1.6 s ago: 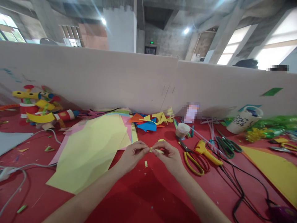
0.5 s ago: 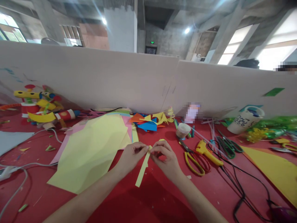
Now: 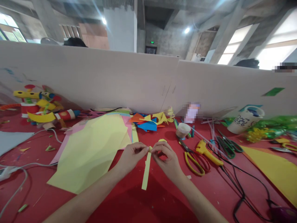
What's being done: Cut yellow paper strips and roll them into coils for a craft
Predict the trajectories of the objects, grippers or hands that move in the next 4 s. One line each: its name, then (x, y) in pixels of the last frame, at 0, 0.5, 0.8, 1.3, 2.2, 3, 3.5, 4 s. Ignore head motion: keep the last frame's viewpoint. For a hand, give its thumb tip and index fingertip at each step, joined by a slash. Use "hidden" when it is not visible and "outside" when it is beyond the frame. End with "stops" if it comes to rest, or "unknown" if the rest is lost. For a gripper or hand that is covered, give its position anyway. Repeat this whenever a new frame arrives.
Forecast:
yellow paper strip: (147, 166) (152, 141) (154, 140) (156, 140) (151, 151) (144, 163) stops
left hand: (150, 148)/(150, 153) (149, 150)/(150, 154) (151, 152)/(152, 156) (151, 151)/(152, 155) (149, 152)/(152, 155) (149, 154)/(146, 160) stops

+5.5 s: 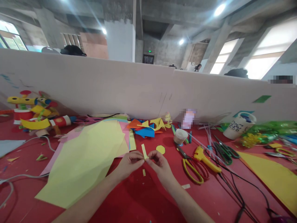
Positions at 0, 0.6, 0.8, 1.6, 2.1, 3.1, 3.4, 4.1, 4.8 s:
yellow paper strip: (144, 153) (147, 154) (150, 154) (146, 156) (147, 165) (143, 159) (145, 160) (147, 153) (144, 155)
left hand: (146, 160)/(146, 164) (145, 161)/(145, 164) (147, 159)/(147, 163) (145, 158)/(146, 162) (147, 163)/(145, 167) (144, 155)/(143, 157) (146, 155)/(145, 161) (147, 159)/(147, 163) (145, 157)/(143, 162)
right hand: (147, 159)/(149, 158) (147, 159)/(148, 161) (149, 158)/(151, 160) (150, 158)/(148, 158) (148, 162)/(148, 164) (149, 162)/(145, 161) (150, 164)/(146, 163) (150, 157)/(150, 153) (188, 164)/(192, 165)

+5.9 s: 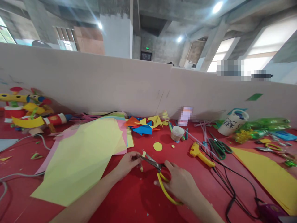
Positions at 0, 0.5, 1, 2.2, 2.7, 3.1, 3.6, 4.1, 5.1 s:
yellow paper strip: (143, 155) (144, 156) (143, 158) (154, 165) (155, 168) (154, 169) (154, 169) stops
scissors with yellow and red handles: (162, 173) (163, 174) (164, 174) (186, 161) stops
left hand: (144, 160)/(142, 161) (141, 162)/(142, 163) (142, 161)/(143, 162) (155, 166)/(152, 171) (154, 167)/(154, 174) (155, 168)/(153, 174) (155, 168)/(155, 175) (155, 166)/(157, 174) (155, 166)/(157, 173)
right hand: (158, 179)/(165, 170) (159, 180)/(164, 170) (159, 179)/(167, 174) (158, 168)/(158, 162) (157, 170)/(156, 168) (157, 172)/(155, 173) (156, 174)/(155, 171) (157, 171)/(159, 172) (157, 169)/(159, 172)

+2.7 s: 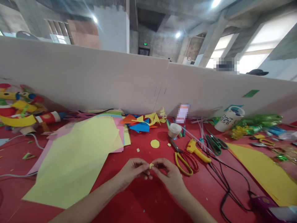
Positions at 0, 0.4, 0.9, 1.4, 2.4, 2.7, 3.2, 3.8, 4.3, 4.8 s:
right hand: (153, 167)/(153, 165) (154, 169)/(151, 170) (153, 171)/(151, 169) (153, 168)/(155, 169) (153, 167)/(156, 169) (154, 166)/(157, 169) (154, 167)/(158, 169) (153, 167)/(157, 170) (154, 167)/(154, 165) (152, 167)/(153, 168)

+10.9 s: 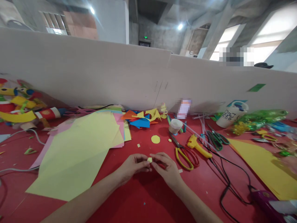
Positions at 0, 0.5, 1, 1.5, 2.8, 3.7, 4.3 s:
left hand: (151, 163)/(151, 164) (151, 161)/(150, 165) (151, 162)/(151, 168) (152, 164)/(151, 171) (151, 162)/(152, 165) (153, 167)/(153, 167) (154, 167)/(151, 162)
right hand: (153, 163)/(150, 157) (154, 163)/(152, 163) (155, 165)/(152, 166) (154, 167)/(152, 170) (155, 164)/(153, 164) (156, 166)/(154, 169) (156, 166)/(155, 168)

